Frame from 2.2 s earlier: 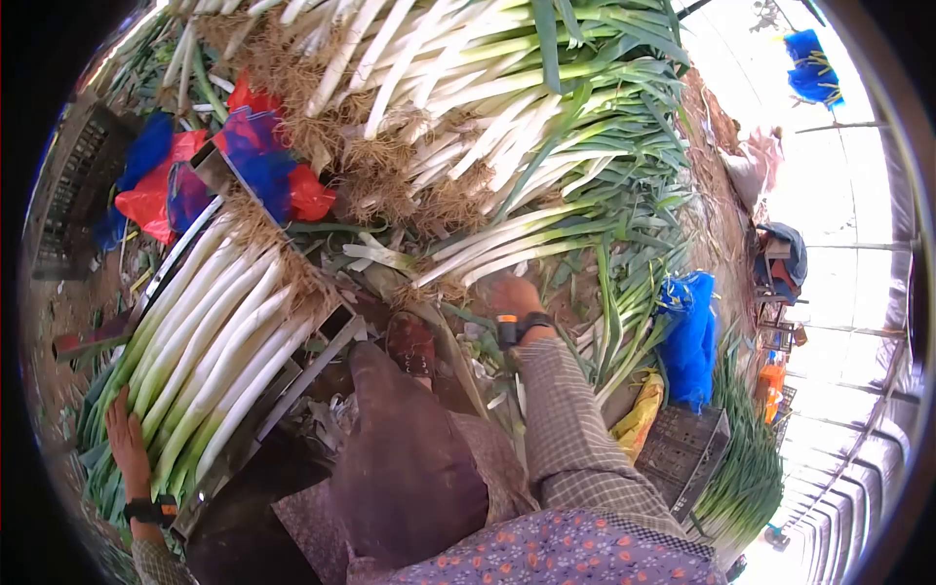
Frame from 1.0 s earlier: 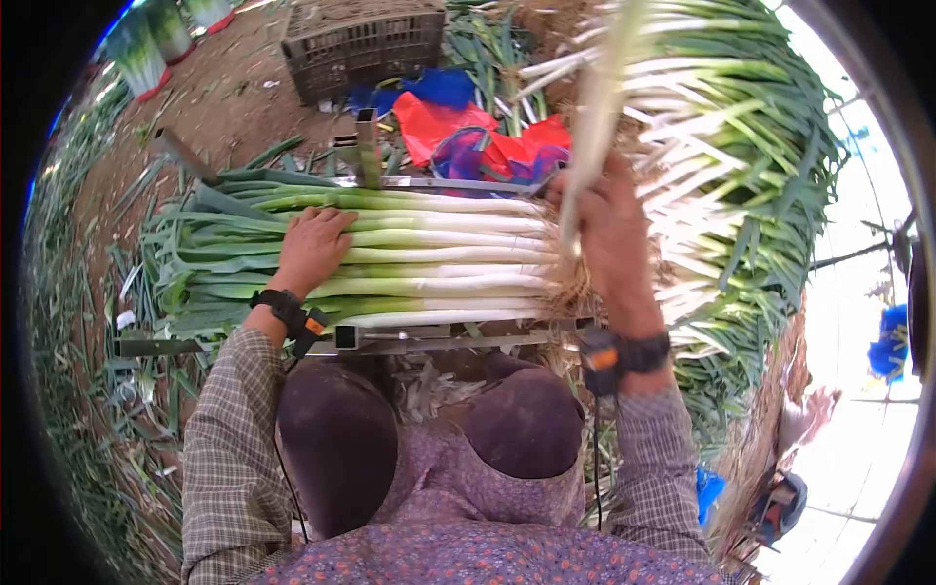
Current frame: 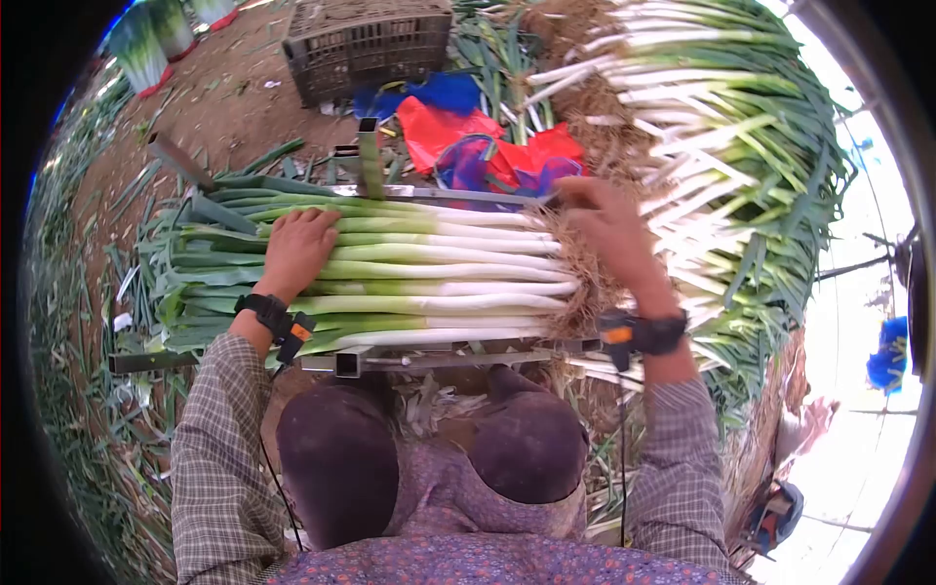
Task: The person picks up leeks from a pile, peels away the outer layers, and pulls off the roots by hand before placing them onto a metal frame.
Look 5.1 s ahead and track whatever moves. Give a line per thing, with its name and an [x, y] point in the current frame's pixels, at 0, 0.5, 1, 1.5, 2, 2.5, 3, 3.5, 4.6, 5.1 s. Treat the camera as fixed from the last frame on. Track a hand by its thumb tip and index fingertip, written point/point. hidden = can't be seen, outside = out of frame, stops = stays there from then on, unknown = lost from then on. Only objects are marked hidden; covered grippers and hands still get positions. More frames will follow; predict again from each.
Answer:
leek with white stalk: [431, 216] [431, 216] [431, 216] [416, 212] [418, 212] [412, 215] [398, 213] hidden hidden hidden
thick bunch of leeks: [627, 375] [627, 375] [627, 375] [627, 375] [627, 375] [627, 375] [627, 375] [627, 375] [623, 372] [634, 402]
left hand: [330, 232]/[334, 216] [365, 221]/[361, 213] [369, 216]/[361, 213] [360, 214]/[351, 212] [365, 218]/[361, 217] [197, 137]/[191, 135] [136, 159]/[143, 143] [338, 203]/[340, 192] [325, 210]/[328, 205] [323, 208]/[322, 202]
right hand: [573, 215]/[562, 186] [653, 348]/[648, 341] [639, 372]/[636, 362] [509, 242]/[500, 232] [513, 243]/[499, 231] [522, 232]/[511, 220] [491, 232]/[481, 226] [719, 332]/[713, 327] [596, 357]/[598, 365] [611, 404]/[616, 404]

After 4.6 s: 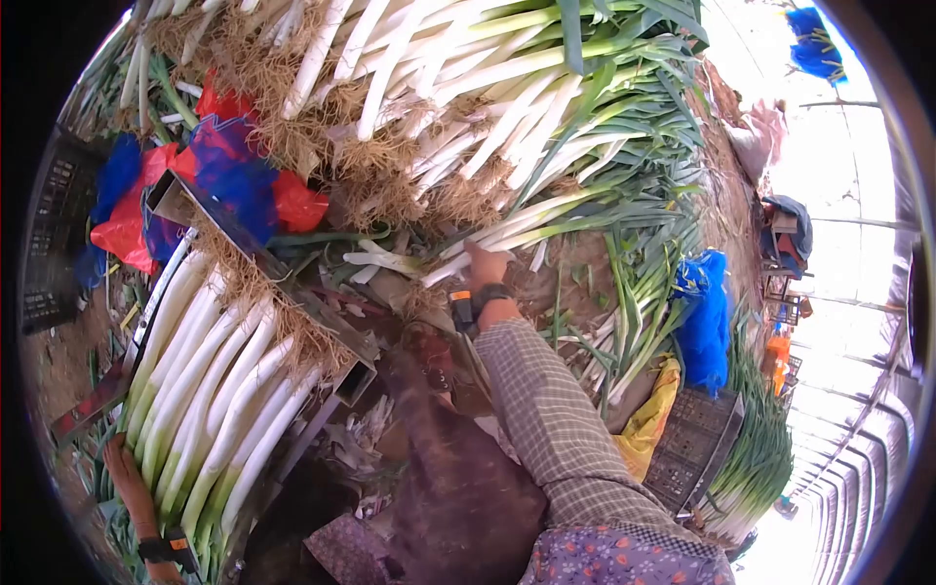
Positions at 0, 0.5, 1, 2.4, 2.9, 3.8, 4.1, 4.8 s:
thick bunch of leeks: [512, 235] [552, 255] [550, 246] [544, 263] [523, 288] [699, 382] hidden [142, 477]
left hand: [122, 451]/[121, 440] [121, 448]/[120, 437] [120, 450]/[118, 438] [120, 450]/[117, 438] [70, 448]/[73, 436] unknown
right hand: [463, 250]/[477, 251] [525, 283]/[532, 274] [525, 244]/[557, 253] [563, 250]/[538, 234] [545, 253]/[530, 235] [730, 352]/[738, 330] unknown

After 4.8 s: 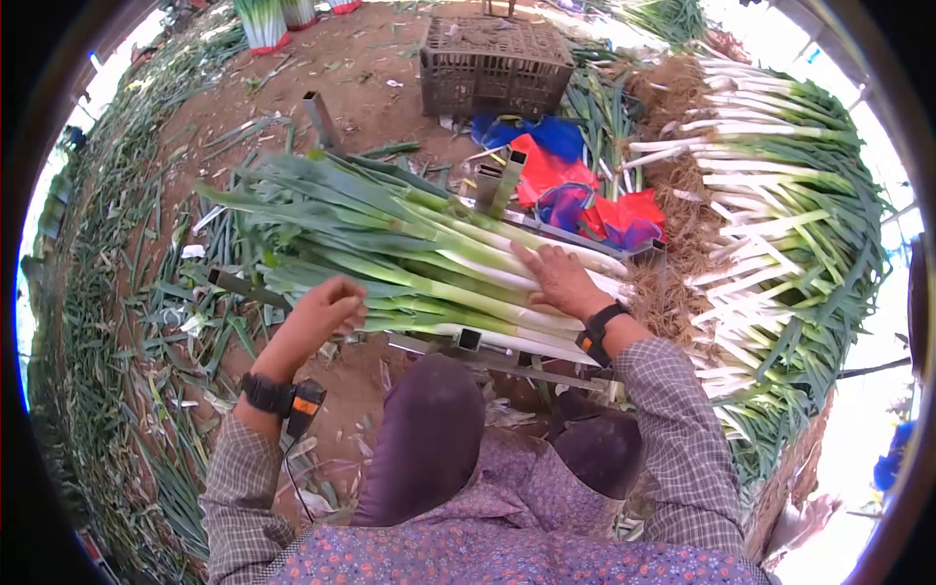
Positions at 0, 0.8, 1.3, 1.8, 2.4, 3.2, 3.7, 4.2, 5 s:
thick bunch of leeks: [461, 241] [502, 257] [478, 281] [468, 284] [482, 265] [495, 268] [495, 268] [511, 253] [518, 249]
left hand: [355, 302]/[362, 301] [426, 252]/[449, 232] [404, 327]/[427, 302] [416, 326]/[426, 310] [427, 244]/[439, 232] [437, 299]/[446, 285] [434, 305]/[439, 295] [479, 241]/[485, 218] [485, 240]/[477, 231]
right hand: [535, 303]/[518, 246] [594, 312]/[593, 296] [588, 355]/[579, 340] [584, 358]/[580, 349] [586, 319]/[584, 306] [585, 331]/[583, 315] [582, 344]/[585, 334] [588, 302]/[588, 282] [591, 260]/[588, 254]

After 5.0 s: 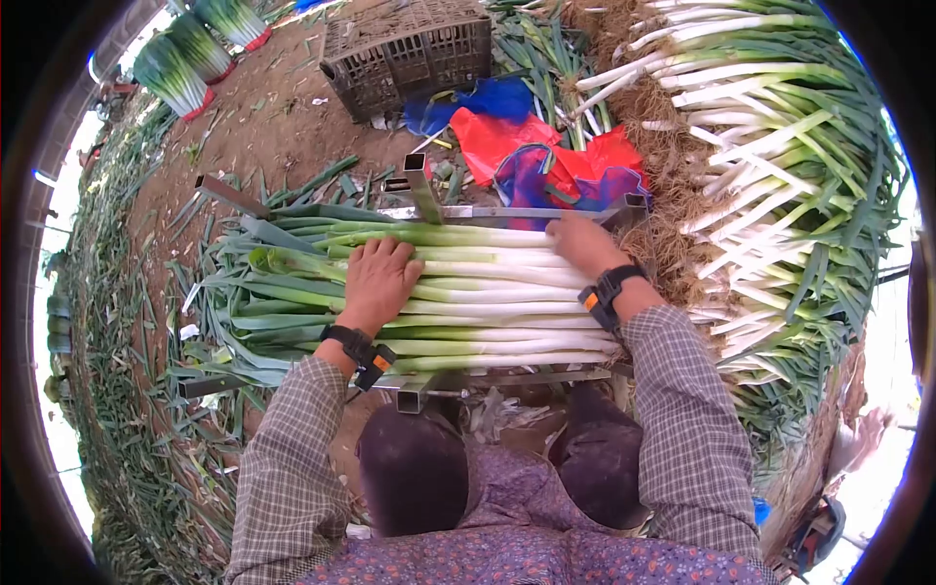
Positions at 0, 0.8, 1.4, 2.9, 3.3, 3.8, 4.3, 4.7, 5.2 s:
small bunch of leeks: hidden [728, 400] [728, 400] [724, 390] [724, 391] [728, 407] [709, 418] [695, 423] [695, 423]
long green leek leaf: hidden [748, 350] [748, 350] [748, 350] [748, 350] [746, 365] [699, 387] [687, 397] hidden
left hand: [417, 263]/[410, 254] [410, 265]/[406, 245] [446, 263]/[426, 242] [377, 255]/[351, 240] [399, 254]/[373, 235] [399, 255]/[374, 240] [401, 254]/[386, 237] [393, 250]/[384, 234] [399, 255]/[394, 239]
right hand: [556, 239]/[554, 231] [724, 430]/[726, 423] [683, 389]/[690, 386] [710, 377]/[706, 382] [714, 372]/[707, 370] [716, 399]/[716, 396] [692, 413]/[691, 409] [676, 405]/[680, 413] [645, 375]/[665, 350]

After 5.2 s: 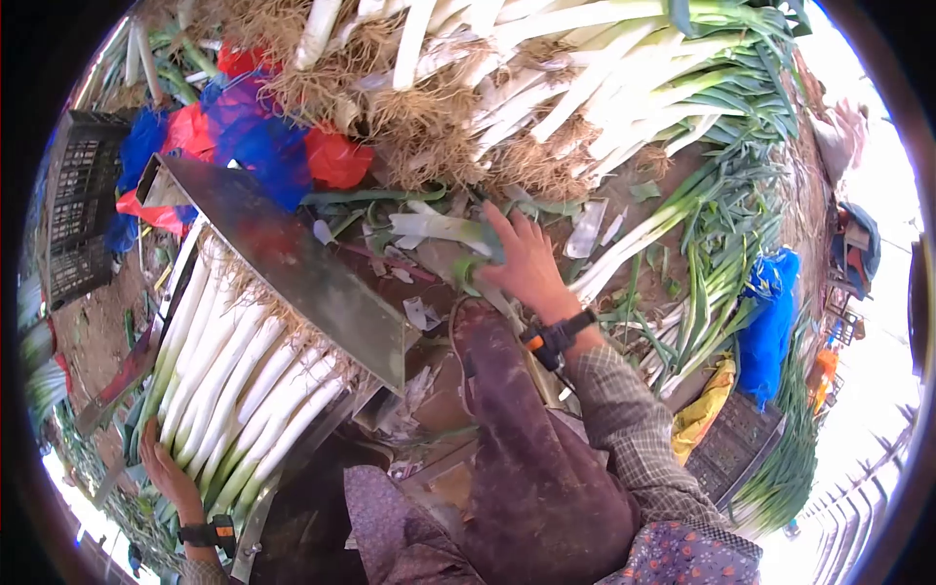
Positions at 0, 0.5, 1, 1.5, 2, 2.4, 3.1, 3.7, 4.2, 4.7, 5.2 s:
small bunch of leeks: [632, 246] [632, 246] [632, 246] [632, 246] [632, 246] [635, 241] [690, 288] hidden hidden [151, 400] [148, 416]
white and green leek peel: [443, 230] [455, 259] hidden hidden hidden hidden hidden hidden hidden hidden hidden
left hand: [155, 444]/[150, 421] [159, 445]/[153, 421] [161, 448]/[151, 435] [163, 447]/[156, 438] [159, 445]/[148, 424] [158, 435]/[149, 413] [157, 436]/[147, 415] [165, 456]/[154, 438] [173, 473]/[160, 459] [173, 478]/[159, 468] [146, 449]/[122, 428]
right hand: [493, 267]/[493, 212] [504, 285]/[502, 270] [471, 235]/[474, 212] [169, 562]/[96, 486] [886, 300]/[861, 268] [611, 259]/[614, 271] [673, 324]/[657, 315] unknown

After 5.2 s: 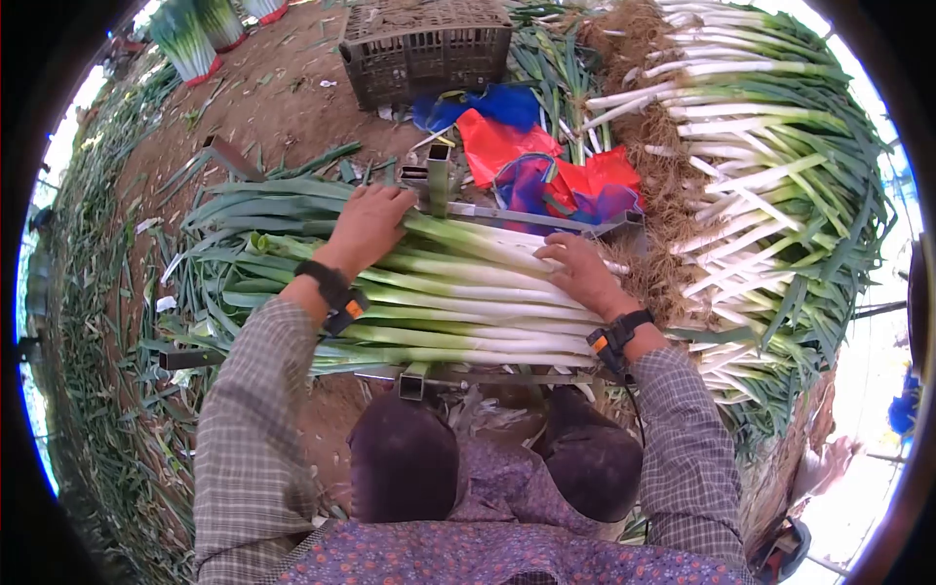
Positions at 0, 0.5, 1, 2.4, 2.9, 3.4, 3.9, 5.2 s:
single thick leek: hidden hidden hidden hidden hidden [726, 335] [746, 390] [139, 446]
left hand: [398, 233]/[412, 201] [409, 235]/[407, 225] [410, 238]/[412, 229] [392, 228]/[393, 223] [406, 232]/[409, 224] [402, 229]/[399, 224] [399, 228]/[404, 220] [100, 351]/[104, 354]
right hand: [551, 275]/[541, 255] [547, 279]/[545, 253] [494, 245]/[502, 241] [742, 334]/[740, 338] [730, 258]/[733, 241] [743, 306]/[737, 316] [793, 381]/[789, 381] [279, 565]/[213, 519]

